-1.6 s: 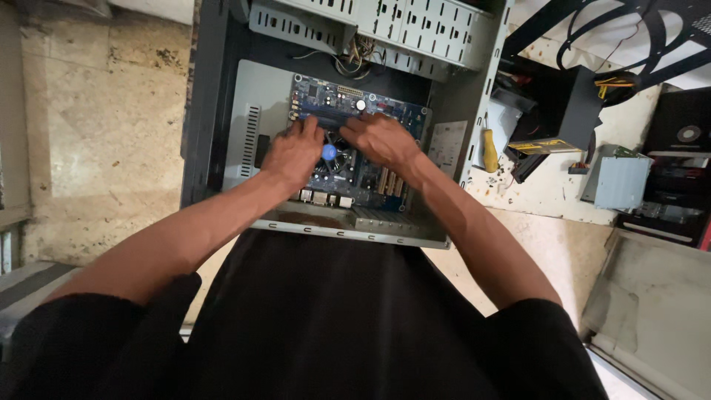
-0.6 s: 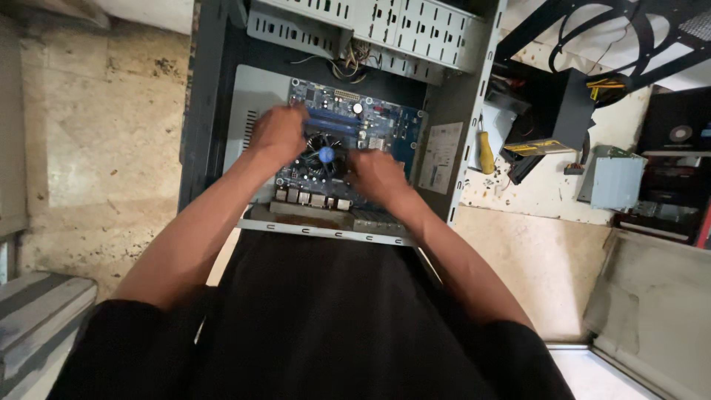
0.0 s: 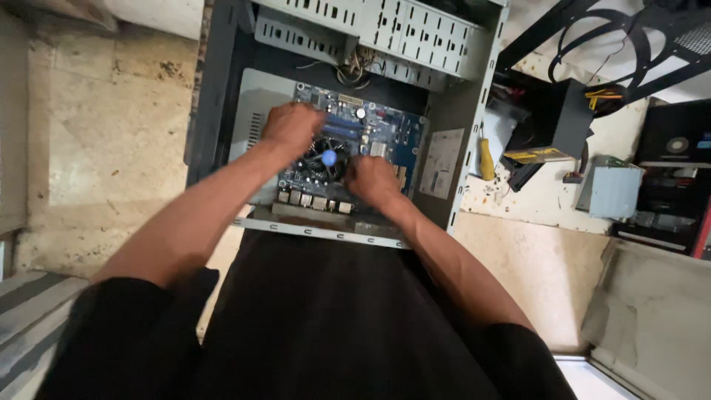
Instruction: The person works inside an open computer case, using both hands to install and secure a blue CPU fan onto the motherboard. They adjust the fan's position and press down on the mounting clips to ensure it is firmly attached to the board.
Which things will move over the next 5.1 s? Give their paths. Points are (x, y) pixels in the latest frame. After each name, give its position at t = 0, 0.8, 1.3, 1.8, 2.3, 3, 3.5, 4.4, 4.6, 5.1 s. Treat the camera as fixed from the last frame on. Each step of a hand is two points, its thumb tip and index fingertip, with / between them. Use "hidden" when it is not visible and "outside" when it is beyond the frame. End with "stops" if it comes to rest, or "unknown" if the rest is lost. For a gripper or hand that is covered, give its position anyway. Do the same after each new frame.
left hand: (310, 132)/(314, 138) (306, 138)/(317, 134) (314, 130)/(317, 127) (302, 143)/(307, 148) (306, 133)/(314, 133) (313, 140)/(312, 141) (306, 139)/(316, 130) (301, 166)/(313, 145) (298, 175)/(299, 180) (301, 174)/(301, 176)
right hand: (353, 177)/(356, 175) (349, 180)/(348, 180) (348, 178)/(349, 178) (350, 181)/(349, 180) (349, 180)/(351, 178) (351, 180)/(350, 180) (349, 180)/(354, 173) (361, 149)/(347, 138) (364, 161)/(368, 158) (346, 184)/(346, 183)

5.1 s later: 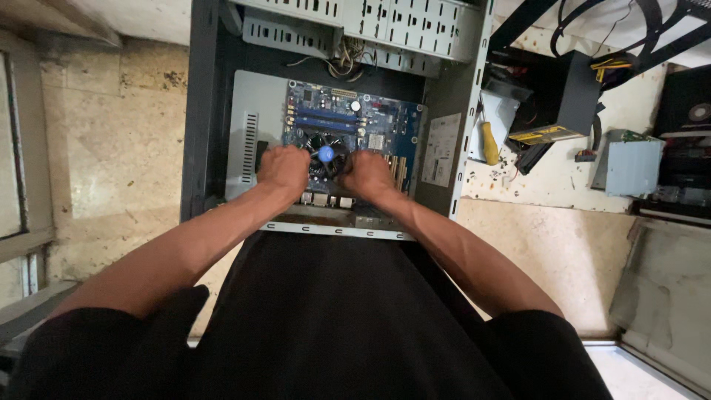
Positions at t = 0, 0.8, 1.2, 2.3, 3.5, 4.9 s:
left hand: (299, 174)/(299, 176) (301, 166)/(302, 171) (300, 175)/(302, 166) (311, 154)/(323, 131) (304, 158)/(322, 131) (321, 155)/(334, 147)

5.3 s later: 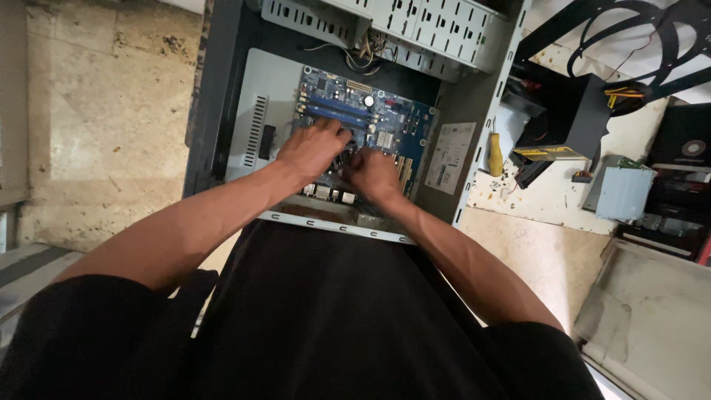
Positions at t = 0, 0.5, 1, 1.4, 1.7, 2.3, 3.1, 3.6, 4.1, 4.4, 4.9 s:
right hand: (345, 172)/(348, 170) (347, 178)/(346, 170) (346, 176)/(352, 167) (352, 182)/(362, 177) (372, 177)/(376, 171) (344, 173)/(347, 167) (347, 173)/(353, 168) (339, 174)/(348, 168) (336, 176)/(343, 168) (342, 177)/(353, 167) (366, 149)/(367, 134)

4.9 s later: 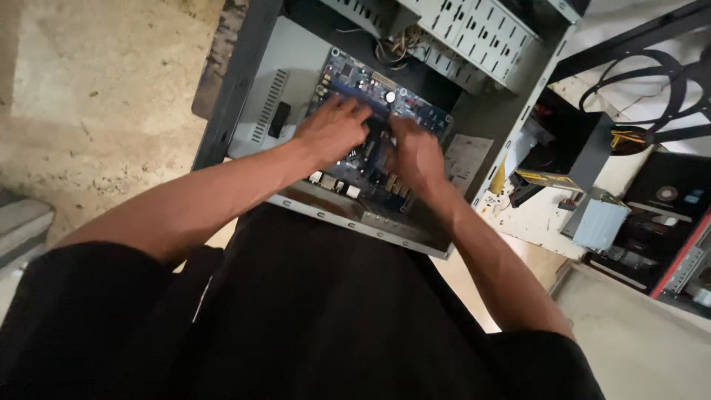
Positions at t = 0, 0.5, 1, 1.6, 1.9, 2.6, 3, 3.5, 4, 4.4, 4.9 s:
left hand: (356, 129)/(361, 132) (354, 131)/(360, 129) (356, 132)/(365, 123) (357, 134)/(363, 129) (357, 133)/(361, 127) (356, 135)/(363, 127) (357, 131)/(366, 128) (351, 135)/(365, 131) (315, 128)/(325, 111) (316, 131)/(332, 104) (331, 109)/(340, 109)
right hand: (385, 147)/(389, 132) (376, 131)/(375, 124) (377, 132)/(375, 126) (377, 135)/(377, 121) (377, 127)/(372, 121) (373, 129)/(379, 134) (375, 123)/(374, 118) (379, 123)/(382, 120) (383, 129)/(383, 125) (381, 136)/(382, 127) (387, 132)/(384, 130)

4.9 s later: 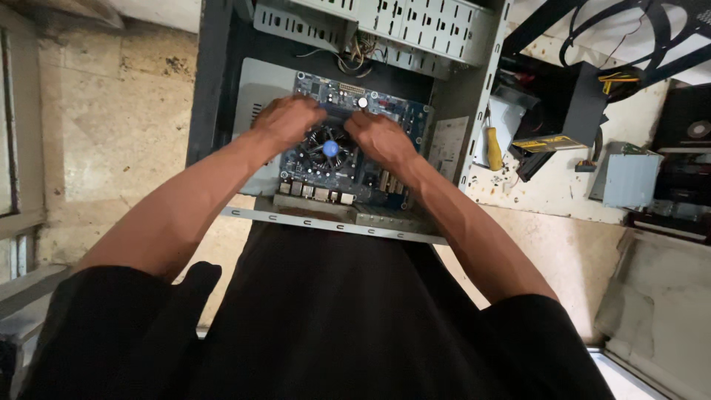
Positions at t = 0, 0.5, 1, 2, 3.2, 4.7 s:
left hand: (303, 127)/(313, 125) (309, 128)/(314, 128) (304, 126)/(314, 122) (311, 121)/(317, 118) (311, 124)/(316, 119) (334, 133)/(330, 126)
right hand: (357, 134)/(355, 133) (367, 130)/(354, 120) (364, 135)/(358, 118) (358, 134)/(355, 129) (345, 156)/(342, 150) (344, 128)/(341, 127)

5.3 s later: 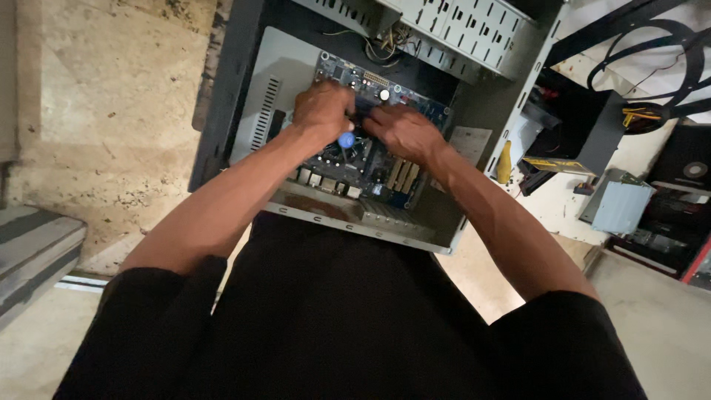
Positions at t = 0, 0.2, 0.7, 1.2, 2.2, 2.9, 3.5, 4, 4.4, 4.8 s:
right hand: (373, 132)/(370, 127) (371, 132)/(367, 127) (373, 132)/(368, 120) (374, 132)/(368, 124) (373, 174)/(374, 162) (357, 170)/(364, 159) (347, 169)/(358, 167) (350, 180)/(371, 179) (455, 152)/(455, 147) (535, 178)/(537, 174)

